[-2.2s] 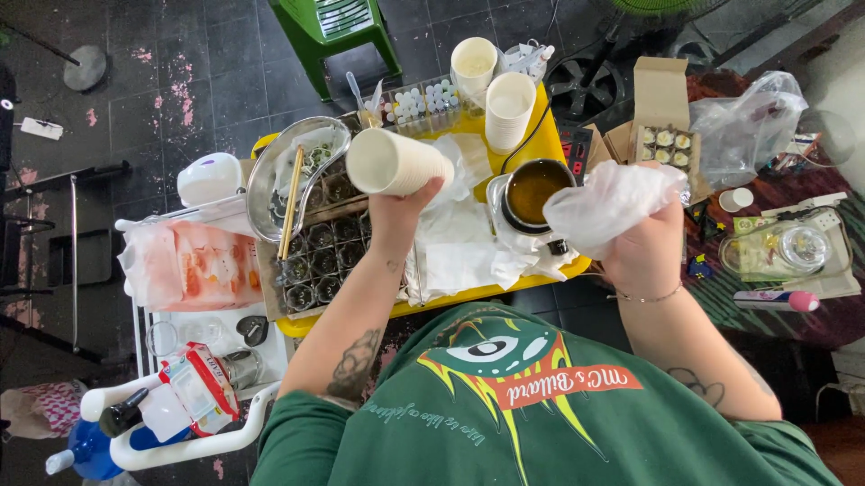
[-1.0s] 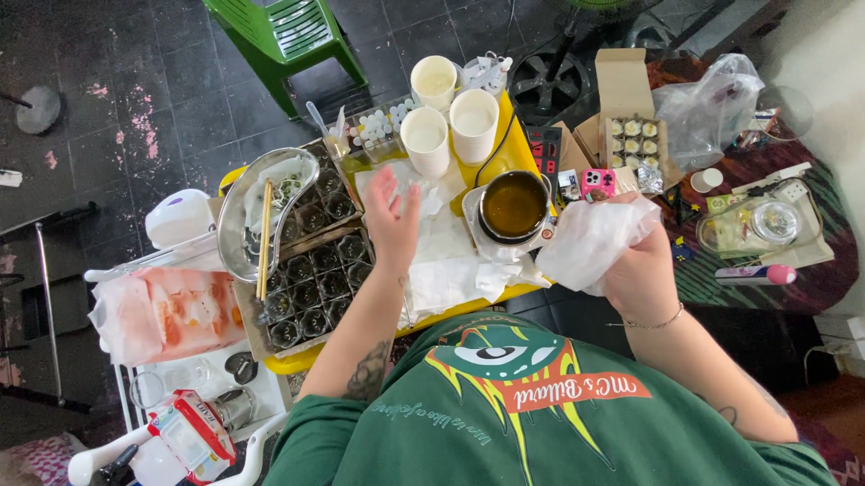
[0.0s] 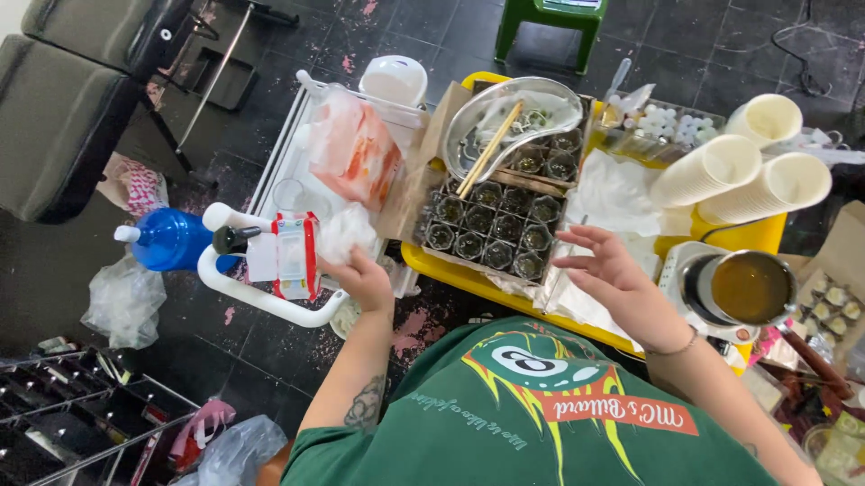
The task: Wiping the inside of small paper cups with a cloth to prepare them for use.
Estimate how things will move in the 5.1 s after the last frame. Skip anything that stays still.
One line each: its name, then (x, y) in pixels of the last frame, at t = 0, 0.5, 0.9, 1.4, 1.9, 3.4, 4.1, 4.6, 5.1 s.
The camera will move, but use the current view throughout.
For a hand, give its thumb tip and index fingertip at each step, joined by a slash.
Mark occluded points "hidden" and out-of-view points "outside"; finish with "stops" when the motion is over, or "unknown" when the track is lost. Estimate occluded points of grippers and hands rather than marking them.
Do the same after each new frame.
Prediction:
translucent plastic cup sleeve: (345, 234) (393, 145) (399, 154) (421, 139) stops
pink and orange tissue pack: (355, 151) (355, 151) (355, 151) (355, 151) (355, 151) (355, 151) (373, 150) (380, 146) (381, 145)
left hand: (354, 249)/(318, 253) (396, 164)/(391, 142) (399, 176)/(402, 159) (435, 154)/(431, 136) (621, 290)/(622, 276) (340, 121)/(331, 100) (355, 141)/(352, 128) (380, 160)/(376, 160) (375, 159)/(370, 159)
right hand: (575, 277)/(570, 231) (617, 280)/(615, 247) (663, 298)/(661, 268) (680, 304)/(658, 301) (690, 358)/(664, 354) (626, 340)/(621, 331) (583, 322)/(582, 315) (581, 328)/(581, 319) (585, 332)/(586, 323)

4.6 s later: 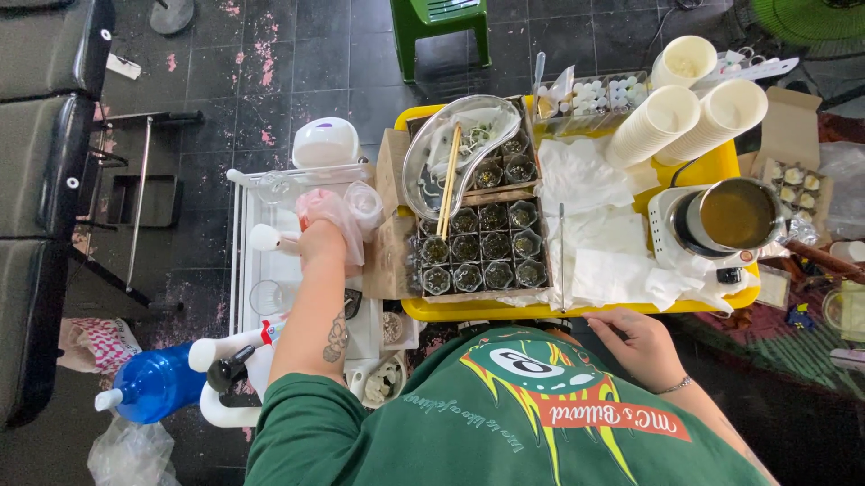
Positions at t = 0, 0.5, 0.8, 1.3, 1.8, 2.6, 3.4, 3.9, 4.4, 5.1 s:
white paper tissue: hidden hidden hidden (293, 231) (594, 259) (678, 286) (646, 279) (636, 273) (624, 263) (654, 285)
left hand: (334, 233)/(330, 235) (329, 233)/(324, 235) (322, 222)/(316, 222) (284, 226)/(271, 226) (554, 265)/(549, 260) (631, 290)/(615, 279) (615, 262)/(578, 236) (605, 253)/(607, 238) (594, 271)/(597, 230) (613, 264)/(583, 218)
right hand: (596, 327)/(592, 318) (601, 330)/(598, 320) (604, 327)/(601, 318) (617, 315)/(610, 306) (680, 301)/(643, 242) (697, 295)/(688, 282) (684, 281)/(693, 254) (678, 297)/(662, 279) (659, 291)/(650, 261) (707, 287)/(688, 268)

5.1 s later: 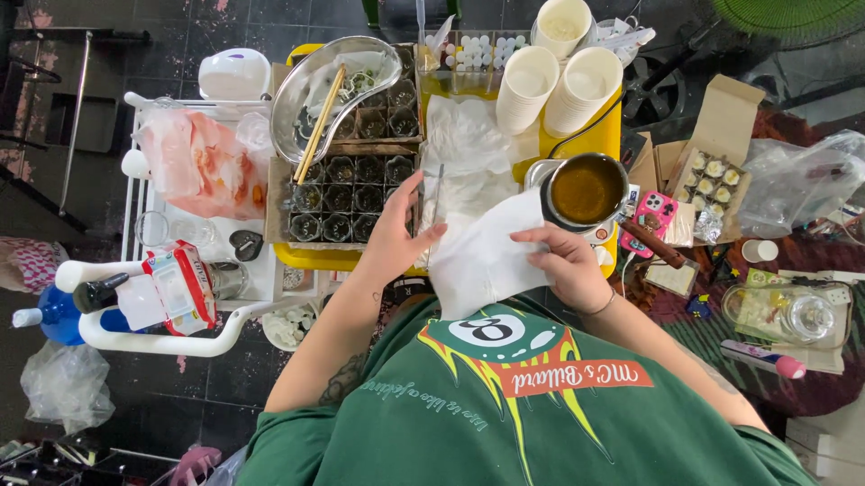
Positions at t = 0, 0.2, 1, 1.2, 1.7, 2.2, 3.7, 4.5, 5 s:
white paper tissue: (487, 254) (478, 266) (464, 251) (472, 250) (473, 251) (478, 241) (507, 248) stops
left hand: (444, 228)/(423, 179) (458, 218)/(464, 181) (459, 256)/(457, 203) (447, 247)/(443, 220) (445, 237)/(436, 227) (450, 228)/(445, 214) (500, 255)/(523, 243) (499, 262)/(517, 229) (500, 251)/(507, 229)
right hand: (534, 261)/(518, 240) (545, 258)/(529, 245) (498, 268)/(497, 247) (507, 255)/(513, 246) (516, 255)/(513, 252) (506, 279)/(493, 267) (542, 274)/(551, 271) (543, 277)/(520, 246) (538, 274)/(525, 244)

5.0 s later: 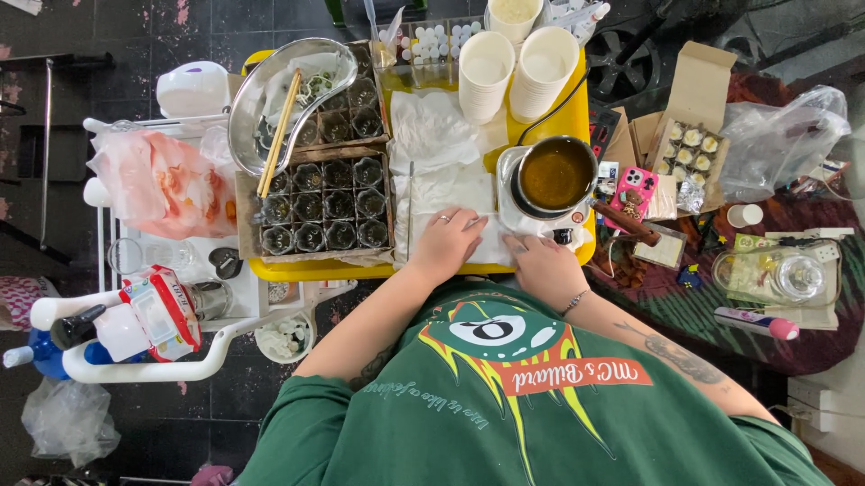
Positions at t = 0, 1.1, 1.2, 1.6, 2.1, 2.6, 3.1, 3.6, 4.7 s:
white paper tissue: (487, 243) (428, 233) (428, 233) (428, 233) (428, 233) (428, 233) (428, 233) (428, 233) (451, 236)
white spray bottle: (97, 192) (97, 192) (97, 192) (106, 199) (118, 204) outside (405, 202) (486, 213) (495, 231)
left hand: (480, 246)/(485, 223) (324, 253)/(320, 234) (260, 255)/(248, 237) (108, 218)/(99, 189) (127, 221)/(111, 192) outside (410, 197)/(381, 161) (399, 181)/(368, 138) (455, 255)/(455, 216)
right hand: (521, 265)/(505, 236) (444, 264)/(436, 253) (414, 265)/(405, 255) (363, 253)/(363, 249) (384, 260)/(392, 259) (404, 253)/(408, 252) (408, 252)/(439, 183) (461, 248)/(460, 210) (474, 261)/(470, 216)

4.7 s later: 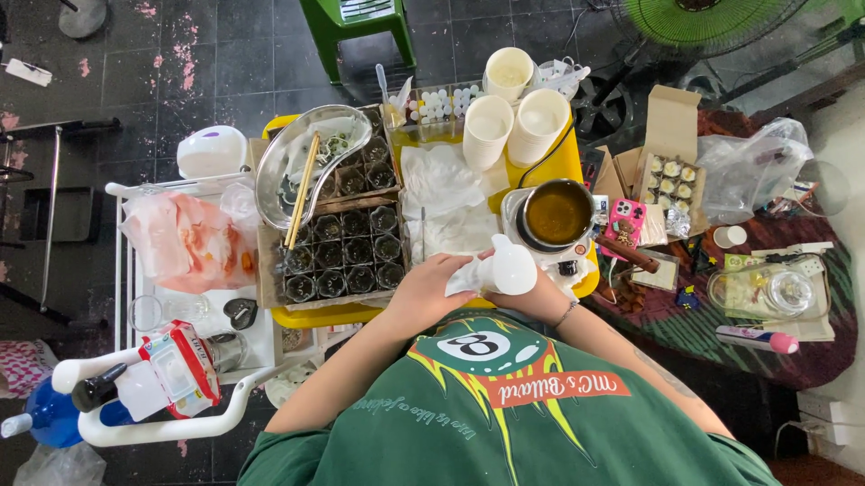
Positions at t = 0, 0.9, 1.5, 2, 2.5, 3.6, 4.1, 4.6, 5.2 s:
pink and orange tissue pack: (191, 242) (177, 240) (206, 236) (216, 234) (211, 240) (178, 241) stops
white paper tissue: (464, 277) (437, 271) stops
white paper tissue: hidden hidden hidden hidden hidden (295, 246) (423, 296) (569, 345) (606, 345)
left hand: (471, 296)/(468, 259) (123, 250)/(95, 244) (153, 230)/(148, 231) (195, 246)/(181, 233) (187, 251)/(176, 240) (224, 246)/(244, 225) (386, 272)/(383, 204) (477, 181)/(470, 137) (489, 140)/(465, 69)
right hand: (488, 300)/(481, 258) (466, 321)/(466, 318) (428, 319)/(431, 318) (416, 323)/(417, 321) (408, 320)/(410, 317) (353, 316)/(357, 238) (466, 257)/(482, 232) (613, 318)/(613, 310) (613, 310)/(609, 310)

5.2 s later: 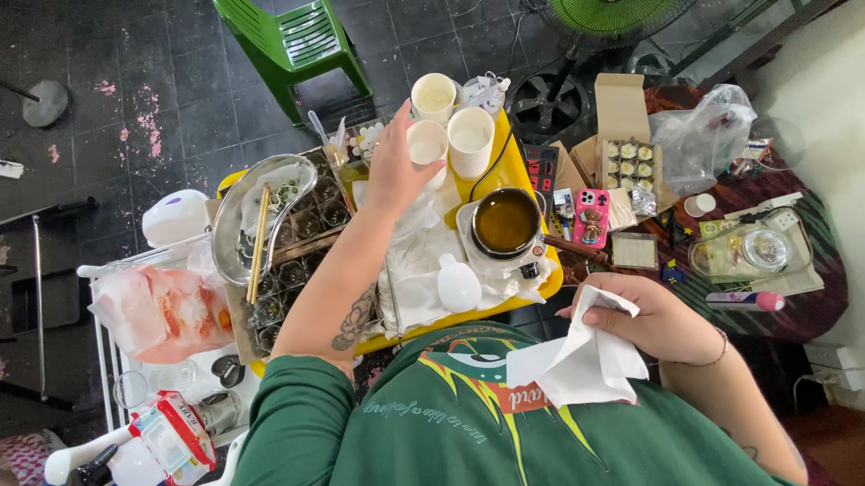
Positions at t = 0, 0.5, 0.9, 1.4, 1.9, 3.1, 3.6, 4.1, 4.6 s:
white spray bottle: (458, 285) (458, 285) (458, 293) (449, 292) (442, 296) (391, 333) stops
white paper tissue: (584, 355) (561, 335) hidden hidden hidden (442, 328) (380, 337) (388, 316) (367, 334)
single white paper cup: (426, 143) (396, 135) (406, 213) (419, 225) (418, 231) (390, 305) (370, 306) stops
left hand: (443, 165)/(405, 103) (426, 156)/(358, 86) (417, 238)/(396, 191) (430, 248)/(416, 222) (433, 252)/(410, 234) (424, 333)/(370, 274) (355, 328)/(384, 273) (340, 309)/(378, 267) (328, 266)/(375, 270)
right hand: (586, 319)/(582, 320) (551, 308)/(542, 291) (453, 340)/(454, 240) (426, 315)/(433, 263) (419, 312)/(436, 275) (469, 315)/(443, 271) (409, 363)/(390, 340) (401, 349)/(407, 331) (410, 338)/(362, 329)

